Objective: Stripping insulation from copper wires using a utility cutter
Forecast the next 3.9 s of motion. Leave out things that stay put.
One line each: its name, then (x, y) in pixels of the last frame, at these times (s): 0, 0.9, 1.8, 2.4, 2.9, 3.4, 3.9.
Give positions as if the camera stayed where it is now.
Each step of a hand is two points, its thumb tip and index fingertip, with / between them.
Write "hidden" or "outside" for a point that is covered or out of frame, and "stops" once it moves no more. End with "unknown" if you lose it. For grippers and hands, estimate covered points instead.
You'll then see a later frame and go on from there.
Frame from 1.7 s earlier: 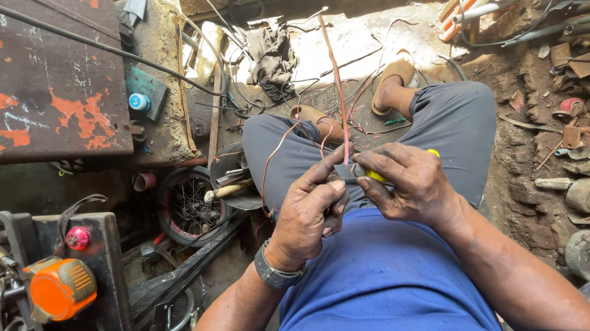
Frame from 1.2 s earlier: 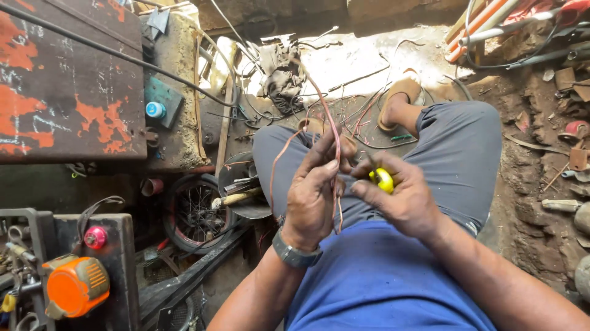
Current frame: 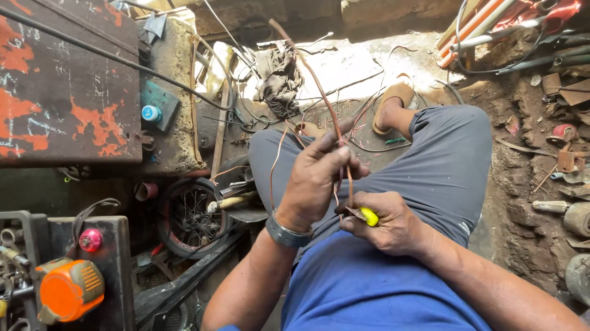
yellow utility cutter: (365, 215) (407, 162) (394, 182) (386, 174) (455, 105) (389, 177) (388, 180)
copper wire with pink insulation: (339, 136) (385, 169) (370, 161) (358, 155) (370, 171) (352, 160) (362, 158)
left hand: (344, 149)/(348, 119) (376, 199)/(386, 176) (364, 188)/(368, 159) (356, 183)/(356, 157) (357, 214)/(367, 183) (341, 193)/(353, 159) (349, 204)/(361, 167)
right hand: (341, 222)/(345, 220) (395, 136)/(400, 125) (380, 183)/(376, 170) (373, 172)/(369, 165) (444, 100)/(449, 98) (373, 181)/(372, 161) (373, 186)/(372, 166)

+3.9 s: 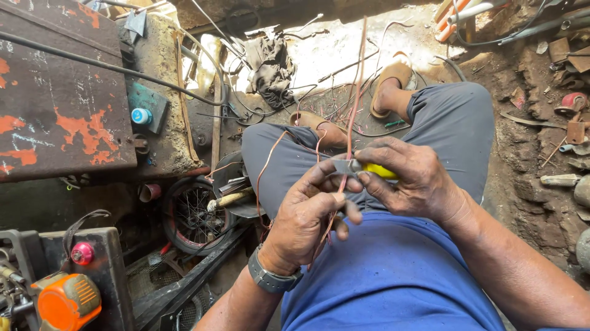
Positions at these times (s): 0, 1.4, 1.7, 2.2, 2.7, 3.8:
yellow utility cutter: (378, 170) (370, 153) (422, 99) (375, 164) (371, 164) (377, 164)
copper wire with pink insulation: (349, 150) (334, 153) (356, 158) (333, 146) (336, 150) (345, 151)
left hand: (339, 198)/(349, 159) (334, 180)/(334, 134) (343, 198)/(358, 156) (325, 178)/(333, 139) (330, 178)/(340, 138) (338, 180)/(349, 143)
right hand: (363, 177)/(360, 157) (353, 154)/(345, 143) (410, 105)/(410, 95) (357, 165)/(357, 146) (348, 168)/(348, 151) (354, 166)/(355, 150)

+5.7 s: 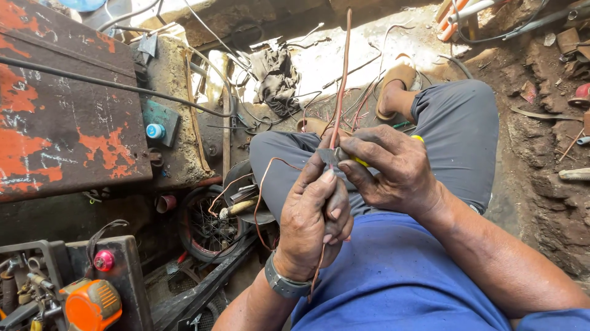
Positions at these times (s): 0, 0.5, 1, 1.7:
yellow utility cutter: (369, 158) (399, 83) (369, 154) (338, 190)
copper wire with pink insulation: (332, 149) (359, 168) (298, 145) (313, 138)
left hand: (331, 175)/(335, 129) (346, 226)/(355, 177) (287, 148)/(292, 111) (274, 105)/(302, 103)
right hand: (341, 160)/(343, 144) (382, 81)/(382, 79) (342, 150)/(346, 148) (323, 173)/(326, 171)

